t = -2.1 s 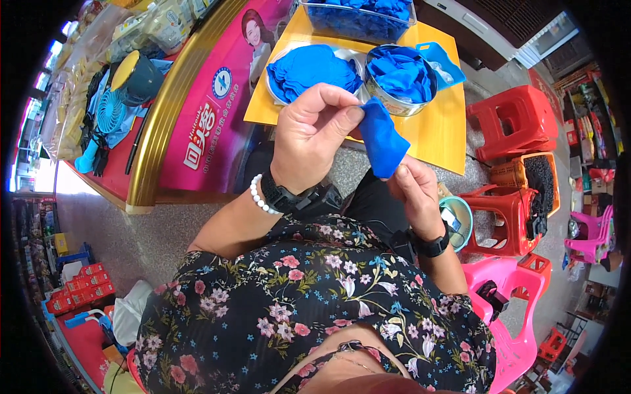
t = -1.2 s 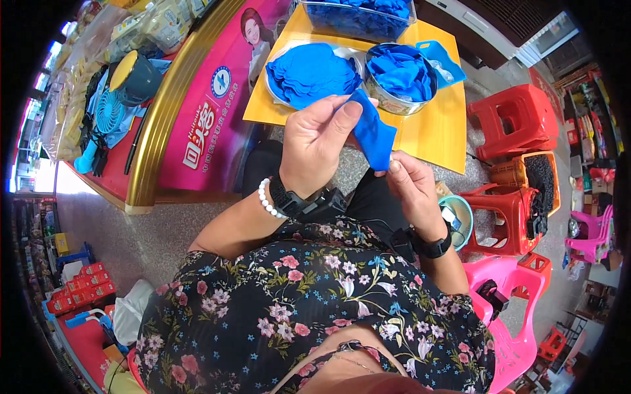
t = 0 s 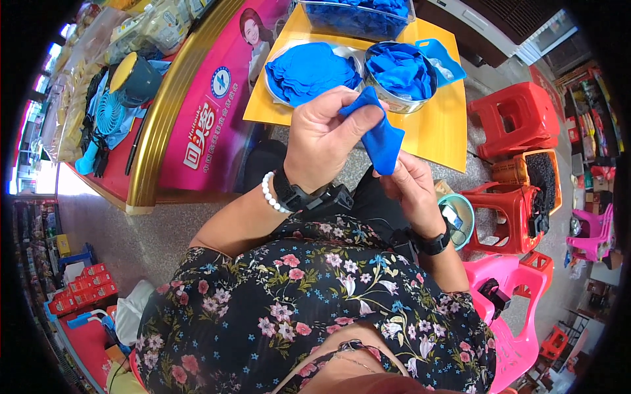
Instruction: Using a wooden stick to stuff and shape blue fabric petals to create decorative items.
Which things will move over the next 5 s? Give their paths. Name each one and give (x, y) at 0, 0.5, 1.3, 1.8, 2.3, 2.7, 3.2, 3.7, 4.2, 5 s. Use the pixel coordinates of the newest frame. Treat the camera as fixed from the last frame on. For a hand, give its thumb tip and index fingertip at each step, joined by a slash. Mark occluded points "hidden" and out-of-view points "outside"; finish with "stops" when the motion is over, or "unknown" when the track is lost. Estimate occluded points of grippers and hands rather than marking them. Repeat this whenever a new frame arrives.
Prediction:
blue fabric petal: (380, 134) (380, 134) (371, 136) (364, 128) (360, 130) (372, 134) (368, 140) (379, 133) (366, 132) (368, 137)
left hand: (378, 114)/(383, 109) (373, 114)/(379, 110) (370, 121)/(365, 125) (355, 113)/(352, 114) (364, 111)/(364, 112) (383, 135)/(387, 128) (376, 124)/(377, 124) (377, 128)/(361, 137) (367, 126)/(357, 132) (346, 101)/(349, 113)
right hand: (396, 159)/(377, 173) (396, 156)/(380, 172) (393, 162)/(379, 176) (391, 167)/(379, 182) (389, 164)/(380, 175) (387, 164)/(373, 175) (381, 167)/(370, 177) (390, 163)/(374, 178) (386, 160)/(375, 172) (391, 165)/(377, 183)

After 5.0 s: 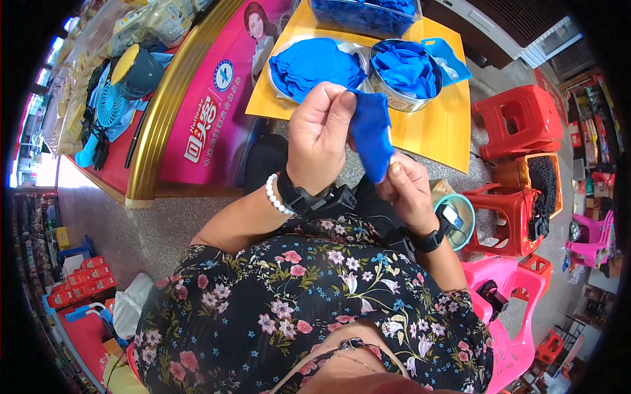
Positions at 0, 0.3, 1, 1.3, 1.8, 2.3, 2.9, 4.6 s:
blue fabric petal: (372, 134) (374, 137) (374, 138) (378, 134) (381, 129) (384, 134) (361, 149) (361, 116)
wooden stick: hidden hidden hidden hidden hidden hidden (380, 163) (382, 140)
left hand: (350, 98)/(353, 110) (370, 109)/(364, 103) (363, 106)/(363, 97) (362, 100)/(361, 89) (364, 99)/(367, 92) (372, 106)/(376, 99) (376, 131)/(370, 128) (352, 125)/(355, 117)
right hand: (394, 163)/(380, 181) (395, 161)/(382, 180) (391, 165)/(377, 177) (391, 167)/(376, 181) (387, 160)/(375, 177) (388, 163)/(374, 176) (385, 168)/(379, 180) (396, 157)/(389, 159)

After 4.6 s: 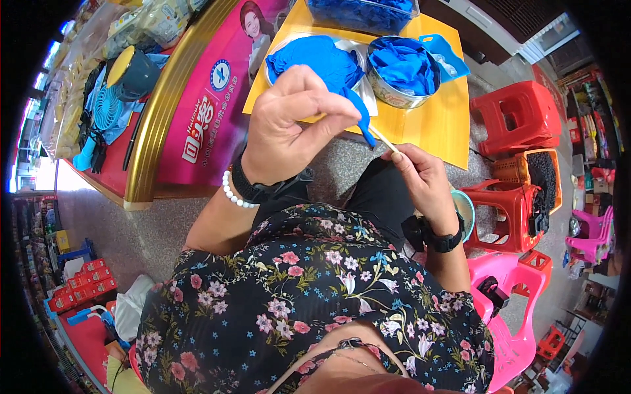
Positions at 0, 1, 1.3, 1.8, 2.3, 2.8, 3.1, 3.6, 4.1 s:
blue fabric petal: (360, 114) (369, 114) (363, 107) (380, 110) (380, 120) (359, 128) (365, 136) (357, 129) (366, 134)
wooden stick: (382, 138) (392, 138) (384, 139) (404, 131) (403, 138) (388, 140) (385, 145) (384, 140) (385, 149)
left hand: (351, 123)/(354, 115) (371, 135)/(374, 120) (369, 127)/(372, 115) (366, 137)/(366, 122) (375, 153)/(381, 137) (356, 112)/(361, 93) (364, 118)/(365, 113) (356, 107)/(357, 107) (373, 128)/(376, 119)
right hand: (395, 154)/(389, 157) (394, 156)/(384, 159) (392, 156)/(381, 160) (408, 144)/(391, 154) (406, 153)/(392, 160) (395, 155)/(383, 160) (389, 156)/(377, 160) (391, 158)/(376, 167) (389, 159)/(375, 165)

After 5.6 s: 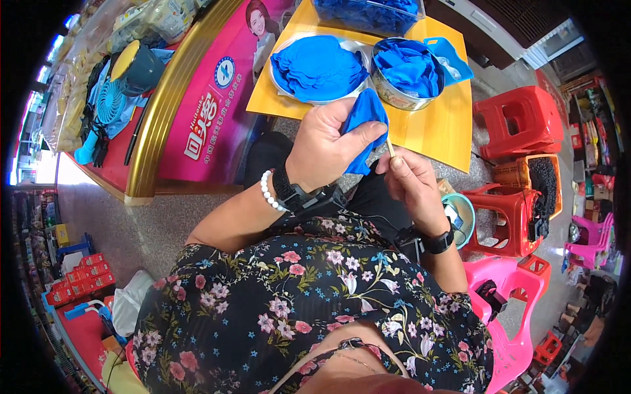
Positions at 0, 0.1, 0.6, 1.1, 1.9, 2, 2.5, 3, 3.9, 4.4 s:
blue fabric petal: (366, 124) (366, 121) (358, 135) (355, 151) (370, 139) (369, 136) (356, 128) (369, 133) (353, 114) (358, 120)
left hand: (381, 129)/(384, 121) (384, 126)/(386, 114) (363, 106)/(369, 89) (370, 124)/(372, 119) (376, 118)/(383, 112) (374, 117)/(383, 113) (378, 121)/(387, 116) (366, 111)/(374, 105) (380, 126)/(380, 102) (383, 135)/(382, 99)
right hand: (395, 160)/(382, 174) (395, 158)/(381, 171) (395, 163)/(380, 171) (390, 162)/(381, 167) (391, 161)/(375, 170) (392, 160)/(376, 170) (384, 160)/(372, 164) (392, 161)/(375, 172) (387, 161)/(380, 168) (391, 161)/(381, 167)

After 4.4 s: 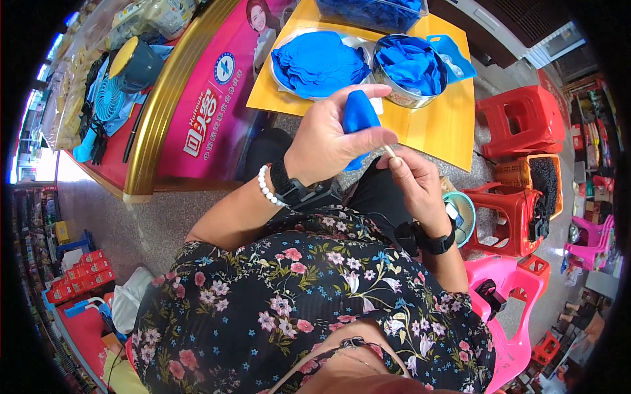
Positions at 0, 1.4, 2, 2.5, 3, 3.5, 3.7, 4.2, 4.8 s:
blue fabric petal: (360, 117) (358, 131) (376, 112) (366, 109) (373, 104) (369, 110) (372, 108) (377, 114) (365, 111)
wooden stick: (388, 150) (387, 150) (397, 143) (387, 138) (390, 132) (388, 146) stops
left hand: (385, 133)/(384, 97) (376, 130)/(381, 129) (361, 111)/(361, 98) (361, 94)/(365, 90) (367, 79)/(384, 83) (384, 107)/(390, 109) (393, 112)/(397, 115) (388, 108)/(397, 101) (353, 83)/(371, 82)

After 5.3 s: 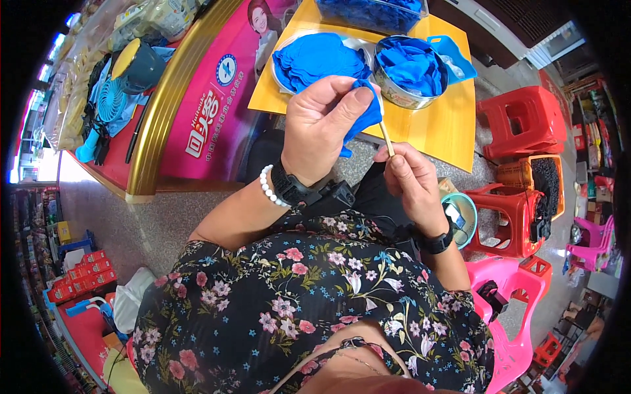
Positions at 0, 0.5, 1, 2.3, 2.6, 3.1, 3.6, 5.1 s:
blue fabric petal: (365, 111) (361, 118) (375, 104) (367, 111) (368, 116) (357, 105) (361, 114) (387, 108)
wooden stick: (385, 136) (390, 135) (394, 134) (387, 139) (387, 139) (385, 137) (391, 148) (398, 137)
left hand: (364, 93)/(372, 93) (398, 133)/(400, 133) (370, 89)/(370, 95) (358, 88)/(372, 88) (362, 96)/(379, 101) (377, 104)/(379, 100) (393, 130)/(394, 127) (355, 102)/(358, 96)
right hand: (397, 155)/(378, 158) (392, 155)/(377, 155) (400, 153)/(381, 155) (398, 157)/(381, 161) (397, 154)/(381, 159) (398, 154)/(381, 160) (397, 155)/(380, 160) (402, 152)/(394, 148)

